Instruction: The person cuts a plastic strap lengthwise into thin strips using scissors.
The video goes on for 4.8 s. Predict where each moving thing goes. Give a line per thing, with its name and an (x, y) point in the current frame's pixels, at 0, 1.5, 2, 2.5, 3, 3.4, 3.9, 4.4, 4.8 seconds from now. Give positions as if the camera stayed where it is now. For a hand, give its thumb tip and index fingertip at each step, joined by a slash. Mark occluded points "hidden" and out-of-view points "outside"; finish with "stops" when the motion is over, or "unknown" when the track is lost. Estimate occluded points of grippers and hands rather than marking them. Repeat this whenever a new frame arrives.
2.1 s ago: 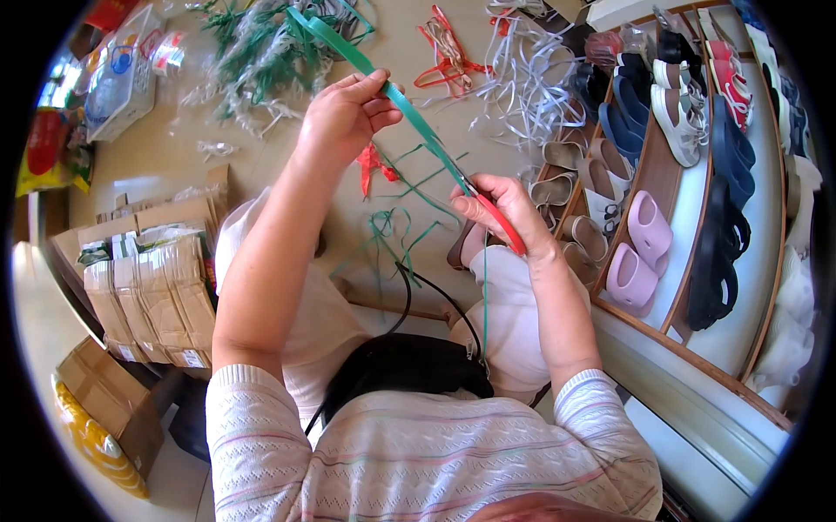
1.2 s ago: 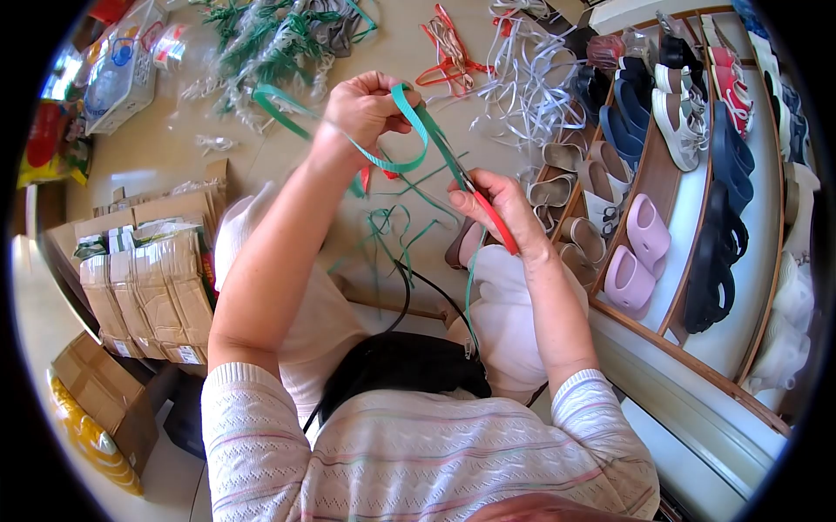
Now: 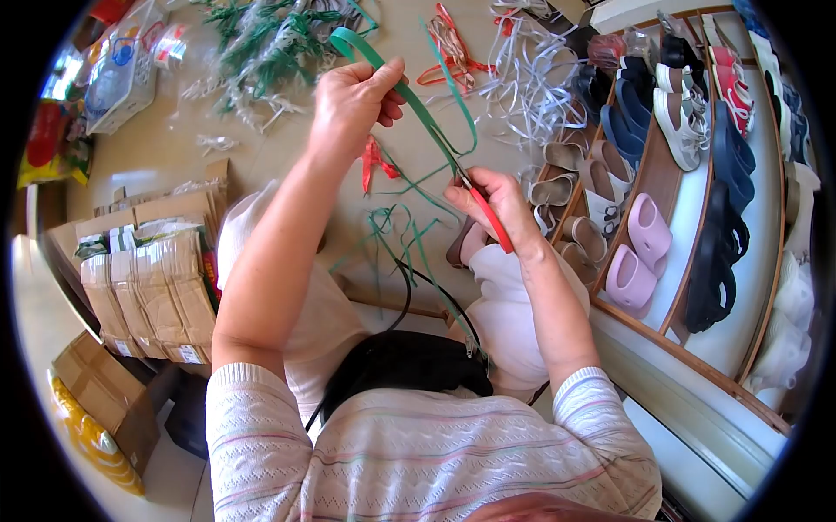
green plastic strap: (398, 86) (426, 106) (429, 104) (432, 110) (425, 103) (427, 112) (420, 105) (415, 94) (428, 107)
left hand: (405, 65)/(405, 87) (434, 79)/(431, 103) (433, 79)/(432, 100) (439, 85)/(436, 108) (427, 77)/(429, 100) (437, 86)/(432, 111) (427, 80)/(421, 107) (416, 76)/(414, 95) (434, 89)/(427, 105)
right hand: (447, 194)/(456, 195) (475, 193)/(453, 193) (489, 195)/(451, 190) (469, 196)/(451, 185) (469, 197)/(451, 187) (461, 199)/(450, 188) (450, 198)/(447, 191) (450, 193)/(443, 190) (447, 189)/(450, 186)

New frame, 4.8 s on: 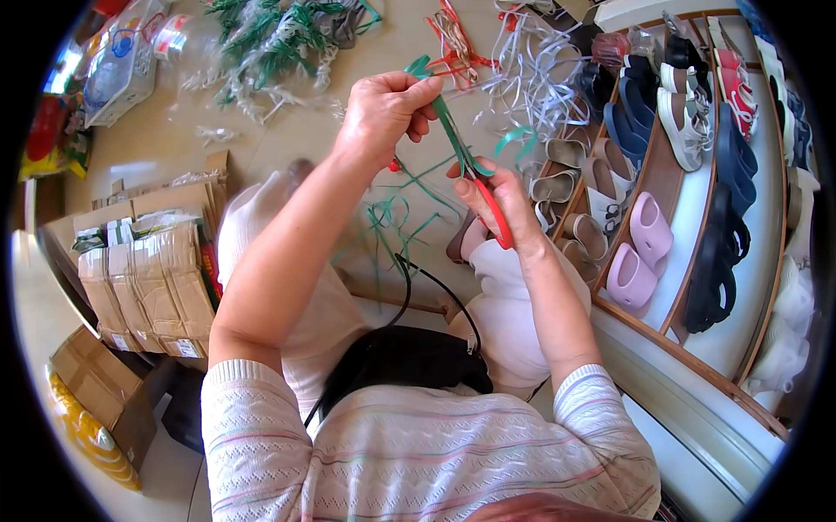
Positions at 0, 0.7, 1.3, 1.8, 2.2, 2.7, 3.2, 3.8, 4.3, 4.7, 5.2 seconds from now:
green plastic strap: (435, 99) (433, 99) (428, 92) (408, 76) (416, 80) (420, 84) (422, 85) (439, 95) (425, 83) (420, 78) (434, 92)
left hand: (441, 81)/(434, 98) (437, 81)/(427, 89) (430, 71)/(413, 80) (410, 53)/(401, 68) (421, 60)/(411, 75) (418, 64)/(409, 81) (420, 66)/(409, 82) (440, 81)/(429, 94) (424, 61)/(417, 70) (421, 57)/(416, 67) (439, 73)/(431, 82)
right hand: (453, 183)/(455, 180) (453, 181)/(450, 182) (451, 179)/(446, 180) (454, 197)/(449, 197) (465, 179)/(453, 180) (452, 181)/(444, 180) (450, 184)/(448, 180) (454, 175)/(449, 171) (457, 180)/(454, 181) (462, 181)/(459, 186) (461, 178)/(454, 181)

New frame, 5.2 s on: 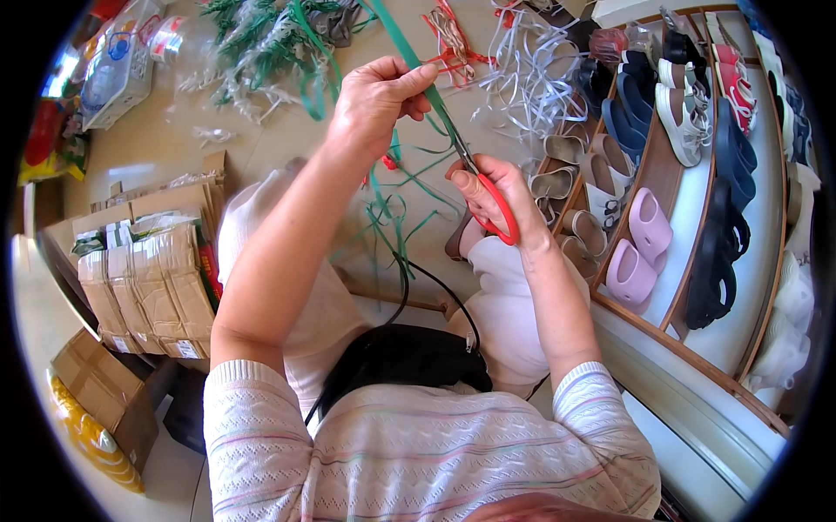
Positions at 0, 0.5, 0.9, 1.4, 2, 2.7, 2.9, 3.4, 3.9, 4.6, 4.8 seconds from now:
green plastic strap: (428, 89) (409, 76) (420, 87) (413, 80) (411, 74) (421, 83) (419, 83) (413, 75) (425, 88) (406, 70) (416, 82)
left hand: (433, 70)/(425, 79) (414, 55)/(415, 68) (427, 64)/(426, 79) (418, 61)/(420, 76) (415, 58)/(413, 72) (428, 61)/(404, 75) (427, 64)/(406, 78) (421, 55)/(408, 72) (432, 67)/(419, 82) (412, 46)/(407, 68) (421, 56)/(413, 80)
right hand: (456, 175)/(450, 179) (447, 177)/(446, 181) (446, 178)/(454, 187) (443, 177)/(458, 178) (443, 175)/(458, 180) (445, 173)/(451, 173) (443, 175)/(452, 177) (447, 173)/(453, 173) (445, 178)/(464, 173) stops

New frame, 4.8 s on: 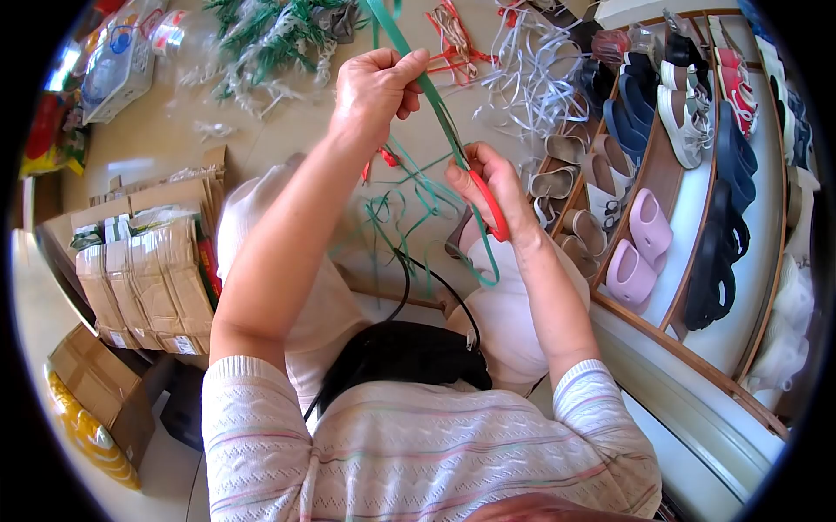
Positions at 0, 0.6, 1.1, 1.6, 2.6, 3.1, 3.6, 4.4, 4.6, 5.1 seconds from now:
green plastic strap: (422, 77) (407, 66) (423, 79) (411, 66) (416, 71) (417, 73) (412, 64) (425, 76) (430, 77) (433, 85)
left hand: (427, 51)/(419, 75) (413, 42)/(412, 61) (430, 57)/(426, 78) (415, 46)/(416, 61) (420, 52)/(418, 64) (418, 56)/(407, 59) (412, 46)/(404, 53) (423, 56)/(428, 54) (428, 57)/(433, 58) (434, 69)/(429, 75)

